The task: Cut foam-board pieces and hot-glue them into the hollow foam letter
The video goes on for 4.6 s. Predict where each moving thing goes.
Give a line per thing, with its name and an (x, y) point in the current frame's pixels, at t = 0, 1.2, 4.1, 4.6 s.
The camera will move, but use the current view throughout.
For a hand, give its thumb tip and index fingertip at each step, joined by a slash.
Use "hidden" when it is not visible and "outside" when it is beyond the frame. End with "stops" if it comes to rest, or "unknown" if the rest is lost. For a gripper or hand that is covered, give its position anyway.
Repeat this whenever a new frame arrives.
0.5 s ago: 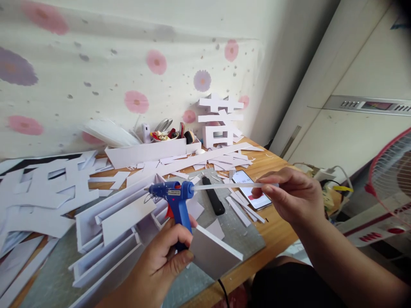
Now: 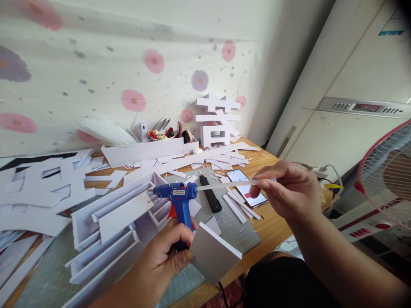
blue hot glue gun: (178, 196) (168, 190) hidden hidden
translucent glue stick: (235, 184) (219, 173) hidden hidden
small white rectangular foam-board piece: (215, 253) (191, 236) hidden hidden
left hand: (194, 250)/(196, 258) (182, 236)/(190, 230) unknown
right hand: (257, 185)/(259, 185) (232, 185)/(242, 176) (262, 189)/(260, 193) (266, 194)/(262, 197)

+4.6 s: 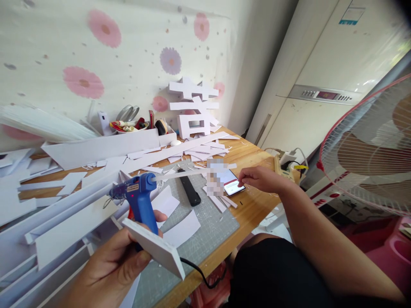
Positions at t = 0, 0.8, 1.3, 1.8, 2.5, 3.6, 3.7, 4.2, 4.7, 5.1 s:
blue hot glue gun: hidden (139, 193) (144, 198) (152, 198) (139, 197) (229, 175) (227, 182) (223, 188) (225, 189) (226, 191)
translucent glue stick: hidden (203, 178) (208, 188) (211, 195) (213, 188) (298, 179) (298, 184) (299, 191) stops
small white rectangular foam-board piece: hidden (173, 252) (192, 262) (202, 264) (190, 260) (153, 209) (154, 211) (159, 219) (158, 219) (155, 216)
right hand: (244, 182)/(240, 185) (235, 192)/(232, 160) (232, 194)/(222, 187) (227, 202)/(217, 196) (241, 222)/(204, 169) (221, 196)/(211, 190) (218, 204)/(210, 199) (210, 211)/(210, 215) (211, 212)/(212, 212) (214, 215)/(213, 214)

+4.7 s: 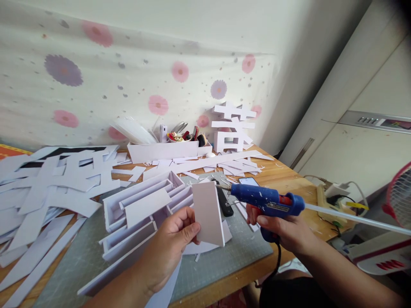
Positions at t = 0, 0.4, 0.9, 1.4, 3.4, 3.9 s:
blue hot glue gun: (270, 203) (269, 205) (269, 211) (269, 211) (200, 180) (194, 177)
translucent glue stick: (357, 219) (354, 218) (354, 219) (354, 218) (251, 196) (245, 186)
small white rectangular foam-board piece: (208, 214) (206, 211) (204, 207) (202, 206) hidden (190, 214)
left hand: (202, 221)/(204, 226) (200, 219)/(203, 221) (196, 217)/(199, 216) (197, 217)/(199, 212) unknown
right hand: (257, 219)/(254, 221) (257, 223)/(253, 224) (255, 230)/(251, 228) (258, 230)/(254, 231) (195, 187)/(191, 201) (225, 182)/(225, 181)

